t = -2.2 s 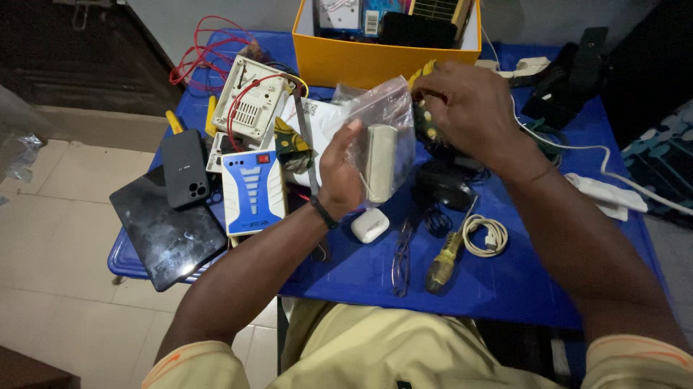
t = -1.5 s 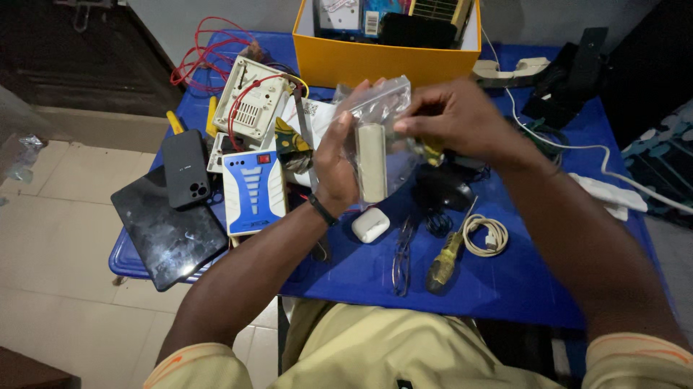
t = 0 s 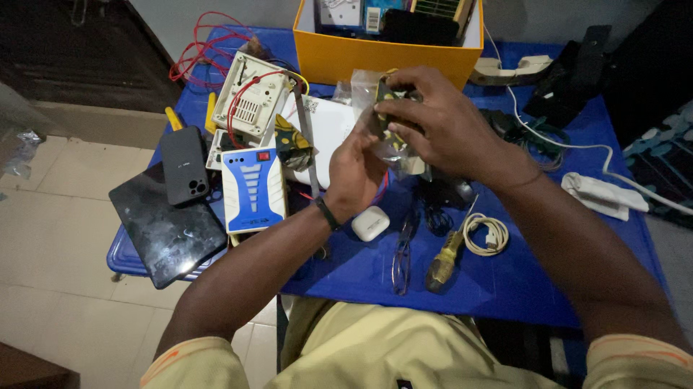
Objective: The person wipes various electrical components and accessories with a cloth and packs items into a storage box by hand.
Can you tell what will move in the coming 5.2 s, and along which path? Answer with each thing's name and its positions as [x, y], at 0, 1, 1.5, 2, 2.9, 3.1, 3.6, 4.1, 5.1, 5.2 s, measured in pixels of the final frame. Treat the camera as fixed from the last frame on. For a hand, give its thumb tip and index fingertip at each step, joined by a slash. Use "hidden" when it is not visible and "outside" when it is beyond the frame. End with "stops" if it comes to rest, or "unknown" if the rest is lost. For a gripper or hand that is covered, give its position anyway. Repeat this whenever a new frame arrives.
cream and green cable tester in clear plastic bag: [388, 138] [392, 134] [391, 129] [383, 117] [372, 115] [378, 113] [398, 93] [408, 82] [398, 91] [398, 91]
green and yellow patterned cloth: [396, 121] [397, 140] [394, 156] [405, 202] [412, 186] stops
left hand: [370, 137]/[384, 100] [368, 121]/[383, 102] [363, 119]/[380, 103] [355, 110]/[371, 89] [328, 104]/[351, 89] [332, 101]/[361, 86] [381, 123]/[362, 87] [354, 104]/[376, 103] [352, 108]/[370, 95] [356, 106]/[372, 94]
right hand: [393, 134]/[380, 109] [393, 134]/[383, 117] [385, 144]/[378, 131] [389, 198]/[378, 194] [387, 131]/[382, 118] [388, 126]/[384, 111] [409, 105]/[409, 83] [422, 82]/[418, 67] [413, 90]/[413, 73] [414, 90]/[414, 73]

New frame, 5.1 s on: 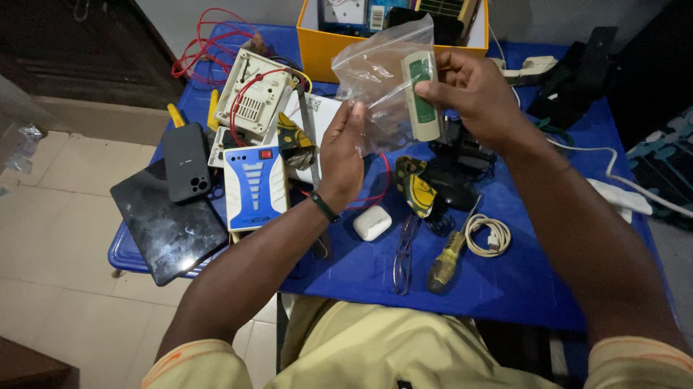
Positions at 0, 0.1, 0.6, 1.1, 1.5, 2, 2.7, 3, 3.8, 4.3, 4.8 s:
cream and green cable tester in clear plastic bag: [403, 91] [403, 91] [400, 97] [404, 101] [400, 101] [402, 97] [404, 95] [401, 99] [398, 105] [387, 126] [372, 130]
left hand: [357, 107]/[375, 94] [360, 105]/[377, 94] [355, 103]/[363, 97] [375, 118]/[375, 102] [374, 116]/[371, 96] [379, 117]/[375, 94] [362, 108]/[374, 90] [347, 102]/[374, 92] [344, 100]/[364, 80] [359, 111]/[359, 94] [364, 117]/[366, 99]
right hand: [419, 90]/[419, 73] [419, 91]/[419, 73] [416, 94]/[417, 78] [415, 96]/[414, 79] [411, 101]/[425, 74] [413, 96]/[419, 74] [422, 86]/[419, 75] [418, 86]/[409, 79] [416, 93]/[407, 81] [401, 126]/[389, 108] [387, 140]/[375, 111]

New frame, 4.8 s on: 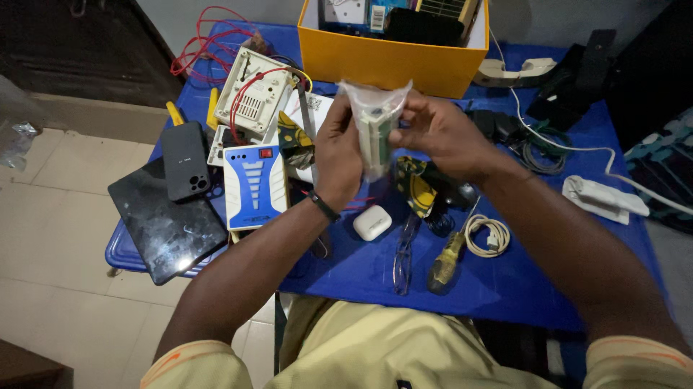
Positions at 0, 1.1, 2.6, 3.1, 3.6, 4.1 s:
cream and green cable tester in clear plastic bag: [375, 130] [400, 121] [423, 93] [421, 98] [421, 6] [407, 3]
left hand: [366, 116]/[368, 99] [410, 146]/[402, 114] [411, 136]/[400, 103] [397, 117]/[393, 73] [386, 22]/outside [379, 6]/outside
right hand: [390, 140]/[378, 111] [417, 103]/[421, 78] [456, 56]/[458, 48] [459, 91]/[456, 73] [468, 7]/outside [447, 13]/outside

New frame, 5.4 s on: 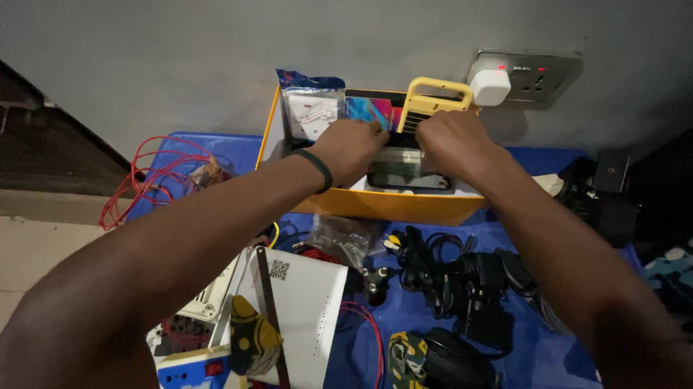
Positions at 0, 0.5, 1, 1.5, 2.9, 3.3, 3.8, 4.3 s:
cream and green cable tester in clear plastic bag: [398, 159] [390, 146] [385, 153] [384, 157] [398, 164] [413, 170] [406, 276] [406, 276]
green and yellow patterned cloth: [408, 361] [408, 361] [408, 361] [408, 361] [408, 361] [408, 361] [408, 361] [438, 367]
left hand: [369, 156]/[381, 141] [362, 141]/[376, 116] [355, 151]/[371, 119] [359, 148]/[367, 132] [361, 152]/[377, 132] [378, 147]/[387, 130] [399, 326]/[406, 308] outside/[418, 346]
right hand: [433, 154]/[435, 147] [416, 150]/[422, 142] [415, 157]/[416, 139] [408, 162]/[419, 151] [411, 145]/[427, 132] [427, 153]/[439, 144] [416, 342]/[437, 316] [427, 354]/[426, 339]

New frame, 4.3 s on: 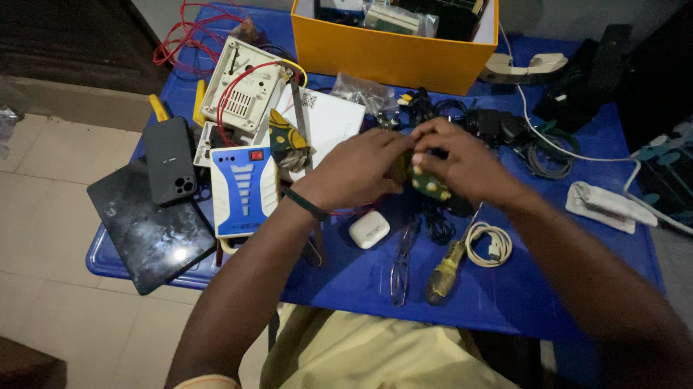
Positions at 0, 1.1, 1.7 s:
green and yellow patterned cloth: [427, 179] [426, 194] [404, 186]
left hand: [397, 191]/[411, 146] [411, 207]/[415, 162] [383, 183]/[397, 157]
right hand: [418, 162]/[418, 157] [430, 164]/[417, 155] [408, 187]/[416, 163]

